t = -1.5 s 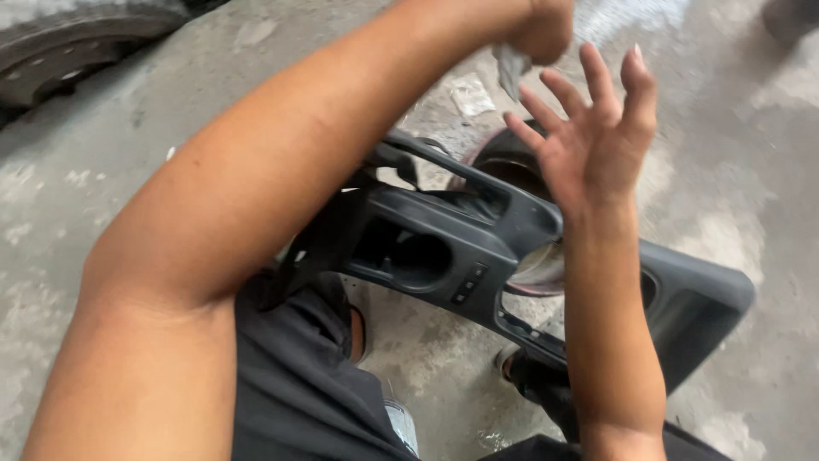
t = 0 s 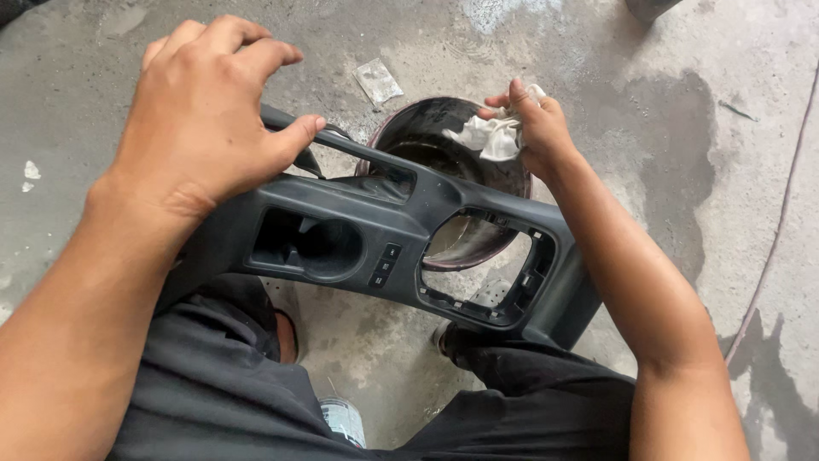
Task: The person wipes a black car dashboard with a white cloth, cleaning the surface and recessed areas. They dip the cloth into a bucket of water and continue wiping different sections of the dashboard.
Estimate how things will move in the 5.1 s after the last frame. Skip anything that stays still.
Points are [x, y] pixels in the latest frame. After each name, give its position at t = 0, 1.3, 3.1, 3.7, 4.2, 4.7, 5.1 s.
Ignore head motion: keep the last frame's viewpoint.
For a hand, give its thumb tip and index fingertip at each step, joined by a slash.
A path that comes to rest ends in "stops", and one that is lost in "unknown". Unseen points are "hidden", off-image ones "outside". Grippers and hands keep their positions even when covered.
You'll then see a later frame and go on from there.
white cloth: [496, 131] [539, 98] [527, 132] [576, 135] [530, 107] [521, 130] [515, 136]
left hand: [315, 124]/[292, 57] [306, 125]/[287, 73] unknown
right hand: [515, 82]/[498, 94] [513, 110]/[521, 83] [508, 78]/[508, 114] [514, 77]/[525, 81] [519, 122]/[526, 83] [527, 108]/[518, 91] [499, 129]/[513, 116]

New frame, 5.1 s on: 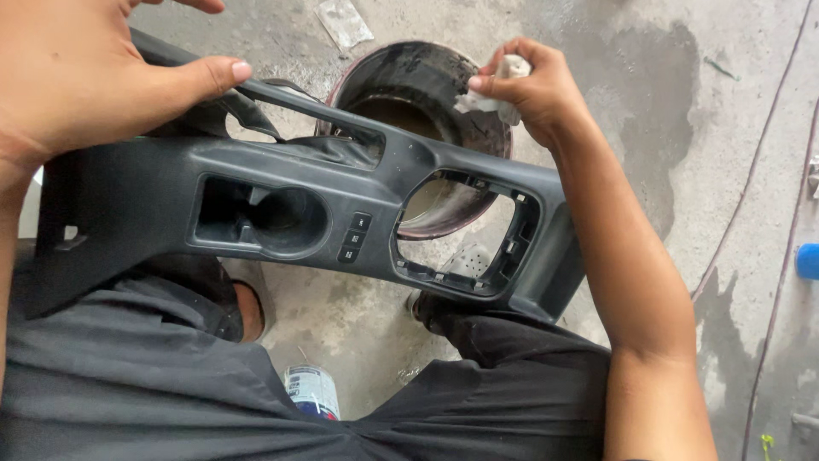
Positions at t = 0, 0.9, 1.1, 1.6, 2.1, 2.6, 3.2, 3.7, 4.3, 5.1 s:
white cloth: [499, 87] [494, 71] [501, 76] [532, 55] [534, 46] [428, 109] [377, 133] [371, 172] [324, 164] [347, 167]
left hand: [243, 74]/[206, 10] [230, 80]/[192, 9] [219, 79]/[177, 19] [221, 81]/[185, 14] [230, 76]/[195, 7] [218, 27]/outside [231, 31]/outside [248, 56]/[233, 12] [241, 57]/[232, 12] [268, 62]/[255, 10]
right hand: [481, 79]/[497, 64] [464, 61]/[474, 66] [480, 33]/[486, 78] [543, 4]/[534, 29] [486, 55]/[497, 52] [415, 136]/[435, 103] [381, 152]/[374, 119] [386, 190]/[372, 172] [341, 184]/[321, 167] [347, 182]/[335, 169]

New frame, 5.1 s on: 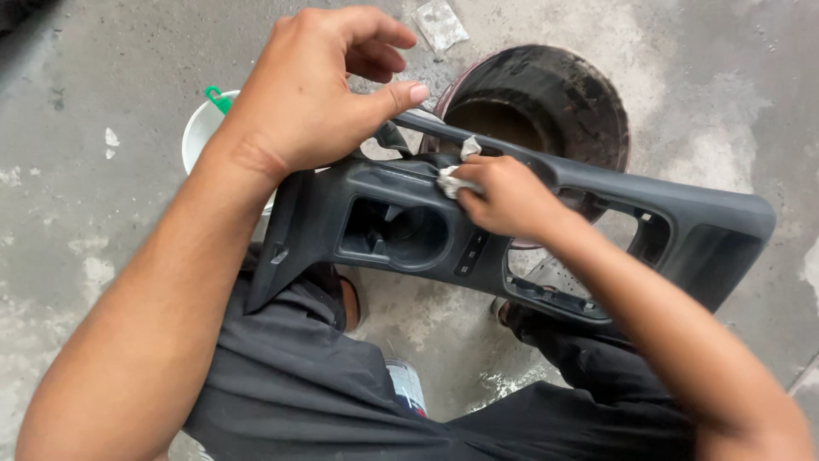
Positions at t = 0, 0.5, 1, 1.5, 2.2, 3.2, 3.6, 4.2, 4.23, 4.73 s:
black plastic car console panel: [494, 220] [501, 233] [502, 232] [501, 233] [499, 236] [505, 233] stops
white cloth: [457, 177] [389, 160] [372, 170] [376, 175] [364, 182] [357, 196] [340, 204] [306, 188] [305, 165] [323, 204]
left hand: [414, 90]/[403, 40] [419, 86]/[406, 47] [412, 89]/[398, 54] [416, 89]/[398, 64] [426, 85]/[405, 66] [414, 80]/[394, 69] [408, 80]/[385, 67] outside/[389, 39] outside/[389, 37] [328, 22]/[380, 41]
right hand: [457, 191]/[445, 179] [400, 179]/[387, 164] [376, 181]/[366, 166] [378, 182]/[368, 164] [364, 191]/[357, 174] [291, 261]/[330, 199] [276, 272]/[320, 205] [238, 280]/[274, 204] [243, 259]/[277, 186] [270, 280]/[292, 217]

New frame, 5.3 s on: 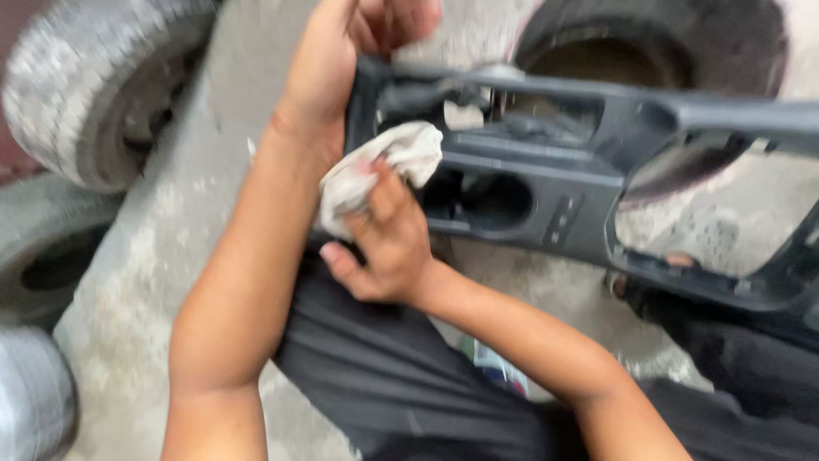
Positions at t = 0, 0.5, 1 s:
white cloth: [379, 169] [388, 147] [368, 65]
left hand: outside/[411, 20] outside outside
right hand: [338, 249]/[347, 209] [342, 216]/[358, 148] [322, 135]/[342, 70]

